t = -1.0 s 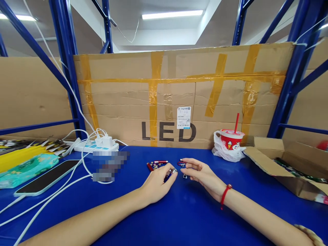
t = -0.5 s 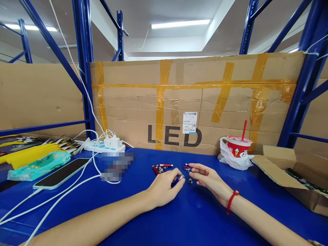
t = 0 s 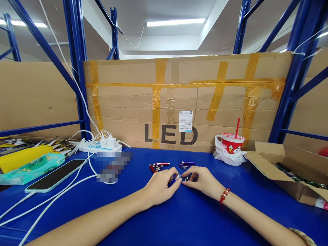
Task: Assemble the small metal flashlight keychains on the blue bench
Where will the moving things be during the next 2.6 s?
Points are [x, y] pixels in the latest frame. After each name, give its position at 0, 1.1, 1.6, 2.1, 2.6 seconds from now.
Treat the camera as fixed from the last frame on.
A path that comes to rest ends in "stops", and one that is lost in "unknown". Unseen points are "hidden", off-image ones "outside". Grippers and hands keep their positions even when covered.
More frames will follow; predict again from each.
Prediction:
small flashlight end cap with metal clasp: [188, 178] [195, 176] [195, 177] [192, 183] [191, 177]

